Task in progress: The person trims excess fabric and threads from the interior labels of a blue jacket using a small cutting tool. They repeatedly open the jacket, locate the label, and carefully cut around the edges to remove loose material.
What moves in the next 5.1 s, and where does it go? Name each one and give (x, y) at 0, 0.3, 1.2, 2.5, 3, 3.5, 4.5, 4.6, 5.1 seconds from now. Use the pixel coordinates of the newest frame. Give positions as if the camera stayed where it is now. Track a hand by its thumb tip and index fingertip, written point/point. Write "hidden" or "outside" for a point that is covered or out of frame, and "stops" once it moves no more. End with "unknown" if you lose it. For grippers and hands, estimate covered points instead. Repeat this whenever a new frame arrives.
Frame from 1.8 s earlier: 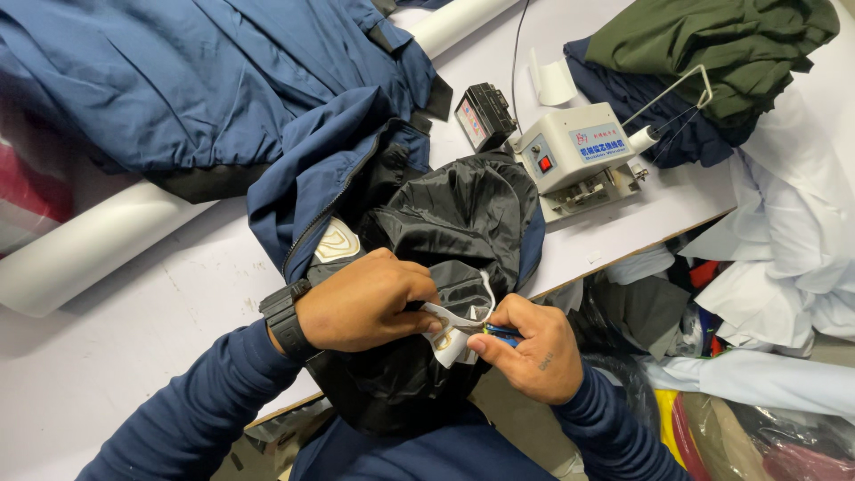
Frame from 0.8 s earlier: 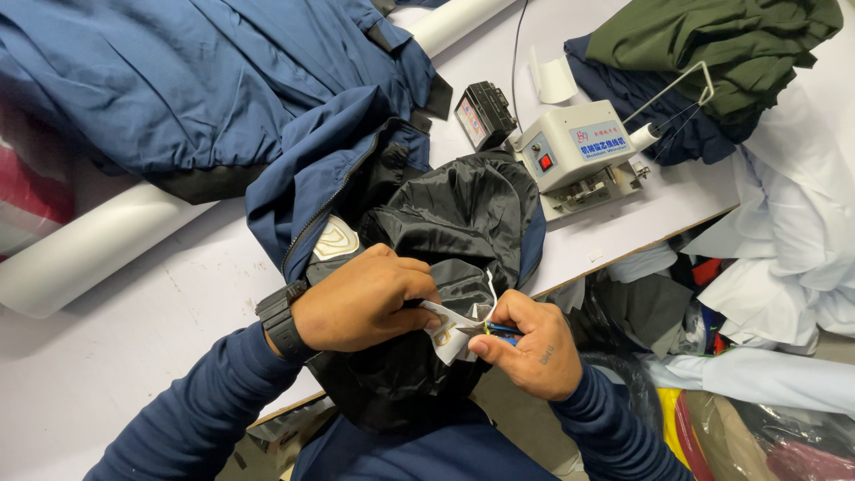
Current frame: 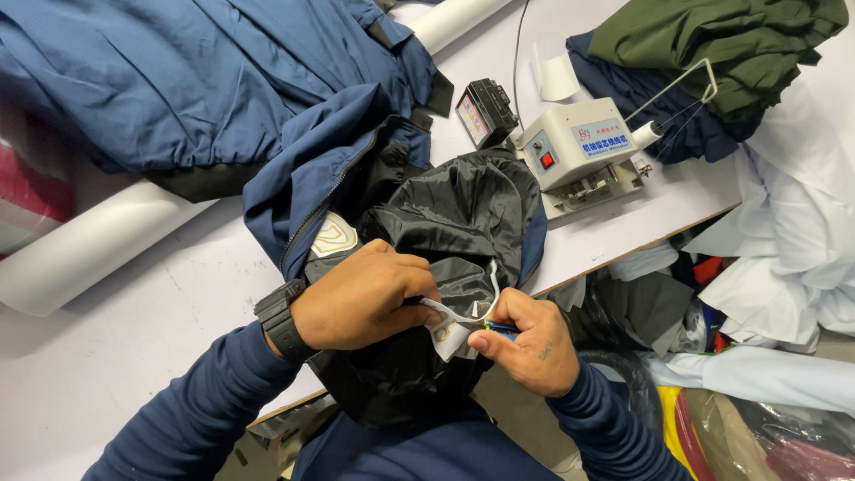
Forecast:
left hand: (435, 326)/(431, 310) (431, 322)/(428, 308) (434, 328)/(424, 310) (431, 324)/(421, 302) (426, 332)/(410, 319) (430, 335)/(415, 323) (429, 339)/(417, 326) stops
right hand: (472, 340)/(495, 331) (468, 338)/(495, 329) (463, 332)/(487, 323) (463, 329)/(480, 314) (471, 347)/(475, 330) (468, 343)/(489, 342) (465, 348)/(483, 334) (467, 349)/(484, 337) (461, 346)/(479, 331)

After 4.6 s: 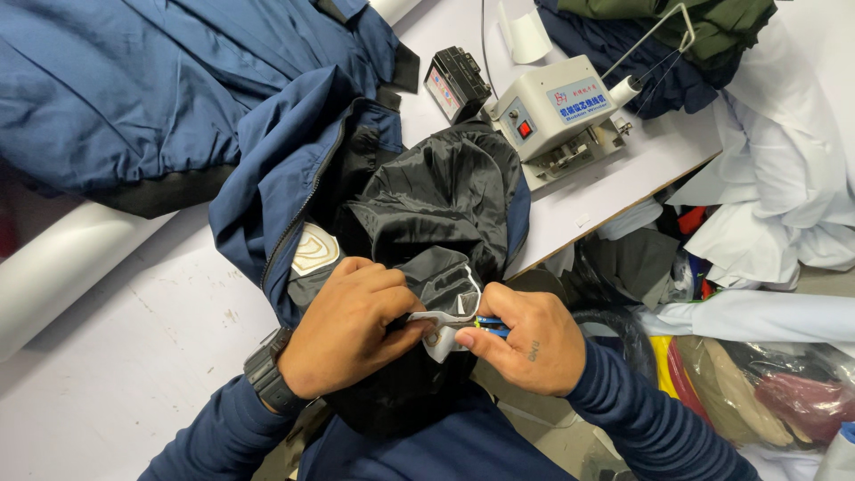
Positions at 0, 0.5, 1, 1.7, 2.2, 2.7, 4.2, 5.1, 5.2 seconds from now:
blue-handled thread snips: (484, 323) (481, 323) (482, 325) (485, 324) (487, 321) (488, 322) (486, 318) (462, 313) (459, 314)
left hand: (424, 333)/(410, 321) (429, 334)/(416, 322) (436, 337)/(420, 322) (439, 336)/(427, 321) (444, 338)/(433, 322) (444, 338)/(437, 322) (451, 333)/(444, 320) (432, 332)/(426, 313) (430, 332)/(426, 313)
right hand: (462, 335)/(479, 320) (456, 334)/(473, 316) (456, 339)/(481, 317) (458, 339)/(481, 315) (460, 333)/(484, 319) (461, 334)/(488, 319) (456, 327)/(488, 317) (437, 332)/(455, 309) (433, 332)/(449, 308)

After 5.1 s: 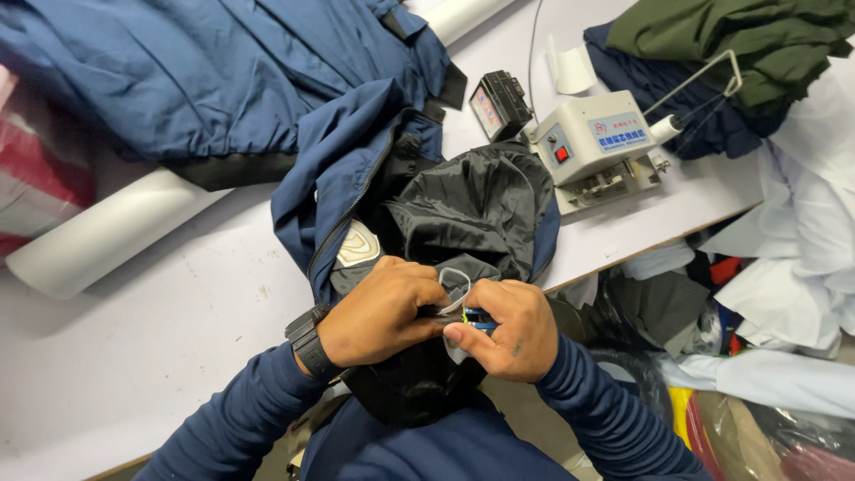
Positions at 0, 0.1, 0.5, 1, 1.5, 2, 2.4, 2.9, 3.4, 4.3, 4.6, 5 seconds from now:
blue jacket with black lining: (417, 240) (416, 242) (418, 243) (416, 246) (418, 247) (417, 254) (411, 229) (420, 248) (406, 229) (418, 221) stops
blue-handled thread snips: (474, 318) (471, 318) (471, 314) (456, 314) (453, 314) (499, 263) (543, 285) (590, 308) (426, 225) (413, 237) (444, 242) (396, 241)
thin white strip of label backing: (465, 278) (465, 278) (465, 278) (465, 278) (465, 278) (465, 278) (393, 294) (608, 365) hidden hidden hidden hidden
left hand: (443, 331)/(440, 312) (441, 331)/(439, 312) (445, 330)/(441, 318) (429, 333)/(420, 315) (431, 334)/(430, 318) (398, 387)/(398, 366) (392, 391)/(387, 371) (348, 312)/(317, 293) (276, 196)/(299, 194) (334, 266)/(332, 251) (329, 251)/(341, 240) (310, 259)/(326, 238)
right hand: (447, 332)/(468, 313) (444, 332)/(462, 311) (447, 329)/(462, 310) (434, 332)/(453, 310) (434, 332)/(456, 314) (482, 268)/(477, 263) (394, 292)/(387, 274) (580, 322)/(559, 318) (417, 242)/(406, 232) (400, 258)/(384, 246) (429, 254)/(410, 237) (373, 267)/(372, 263)

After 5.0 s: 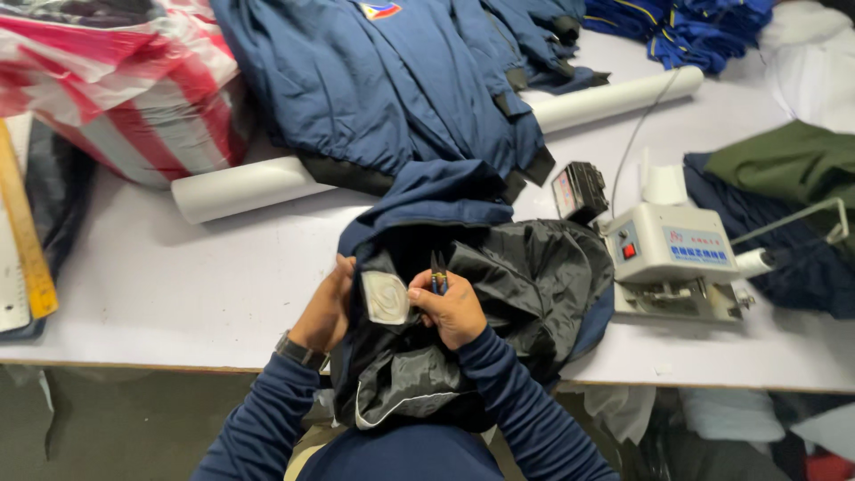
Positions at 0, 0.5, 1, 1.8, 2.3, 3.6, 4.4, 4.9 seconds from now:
blue-handled thread snips: (438, 277) (457, 295) (448, 315) (445, 314) (473, 305) (452, 297) (453, 297) (465, 281)
left hand: (358, 259)/(379, 249) (394, 296)/(399, 273) (405, 302)/(411, 284) (410, 302)/(416, 284) (385, 272)/(419, 280) (416, 303)/(424, 295) (420, 304)/(425, 296) (416, 292)/(424, 282)
right hand: (409, 292)/(410, 289) (459, 296)/(444, 283) (443, 319)/(442, 310) (443, 317)/(441, 319) (456, 310)/(452, 292) (438, 310)/(437, 288) (440, 309)/(440, 288) (461, 286)/(455, 273)

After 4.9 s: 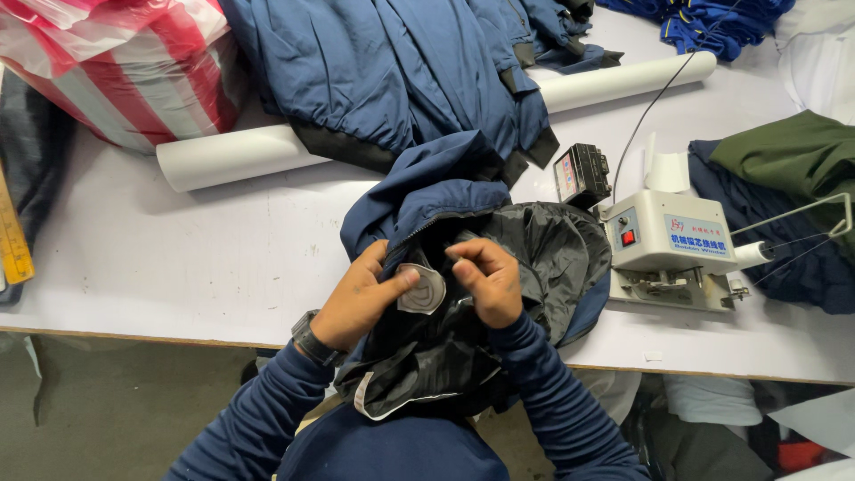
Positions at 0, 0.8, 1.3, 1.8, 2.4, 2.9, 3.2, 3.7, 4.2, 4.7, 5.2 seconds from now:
blue jacket with black lining: (452, 261) (454, 292) (452, 282) (418, 218) (442, 253) (437, 271) (435, 275) stops
blue-handled thread snips: (461, 262) (459, 271) (428, 239) (503, 81) (488, 191) (468, 220) (466, 216) (461, 243) (472, 256) (465, 253) (474, 229)
left hand: (411, 272)/(419, 262) (403, 250)/(420, 254) (402, 255)/(394, 226) (306, 56)/(313, 14) (406, 240)/(423, 213) (415, 233)/(421, 193) (418, 238)/(421, 196) (414, 249)/(425, 233) (424, 269)/(415, 255) (422, 268)/(421, 248) (422, 250)/(429, 220)
right hand: (457, 267)/(451, 254) (445, 281)/(440, 241) (418, 248)/(419, 235) (490, 90)/(482, 105) (477, 198)/(470, 197) (446, 247)/(445, 189) (437, 235)/(442, 220) (436, 257)/(441, 240) (446, 257)/(446, 256) (434, 262)/(440, 255) (466, 242)/(457, 213)

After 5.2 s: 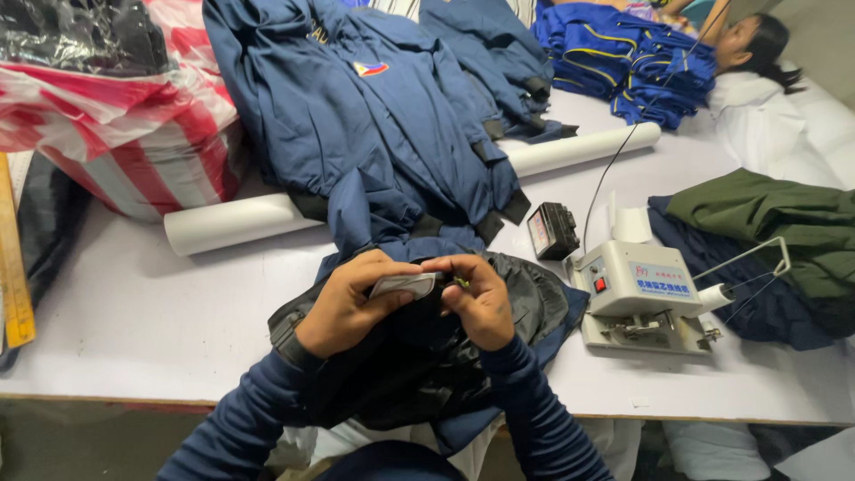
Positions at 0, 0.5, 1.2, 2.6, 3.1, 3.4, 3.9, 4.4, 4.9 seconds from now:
blue-handled thread snips: (456, 279) (464, 283) (460, 299) (478, 309) (477, 312) stops
left hand: (407, 301)/(413, 272) (401, 296)/(415, 279) (412, 298)/(430, 288) (434, 304)/(450, 296) (438, 308)/(453, 299) (438, 308)/(453, 300) (446, 309)/(457, 300) (446, 311)/(458, 300) (440, 314)/(453, 302)
right hand: (448, 292)/(440, 266) (463, 294)/(457, 274) (451, 307)/(459, 291) (467, 314)/(478, 305) (465, 318)/(477, 307) (464, 317)/(476, 308) (463, 316)/(479, 308) (466, 314)/(479, 307) (471, 324)/(481, 309)

